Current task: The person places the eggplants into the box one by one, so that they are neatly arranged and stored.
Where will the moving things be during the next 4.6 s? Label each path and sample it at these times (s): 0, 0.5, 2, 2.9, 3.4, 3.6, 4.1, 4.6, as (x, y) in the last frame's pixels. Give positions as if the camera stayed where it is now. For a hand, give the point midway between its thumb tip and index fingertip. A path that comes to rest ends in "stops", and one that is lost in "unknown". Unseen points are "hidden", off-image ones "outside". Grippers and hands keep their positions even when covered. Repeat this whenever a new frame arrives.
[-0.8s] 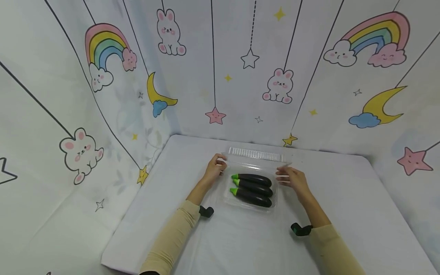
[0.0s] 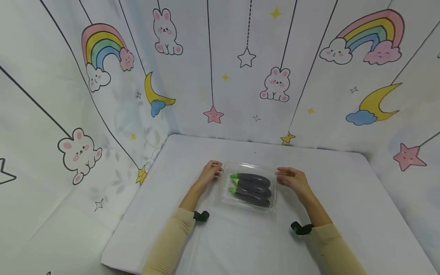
left hand: (222, 165) (218, 187) (220, 197) (221, 197) (221, 197) (221, 197) (224, 196) (225, 196)
right hand: (280, 173) (280, 171) (281, 205) (281, 205) (280, 205) (280, 204) (282, 201) (285, 203)

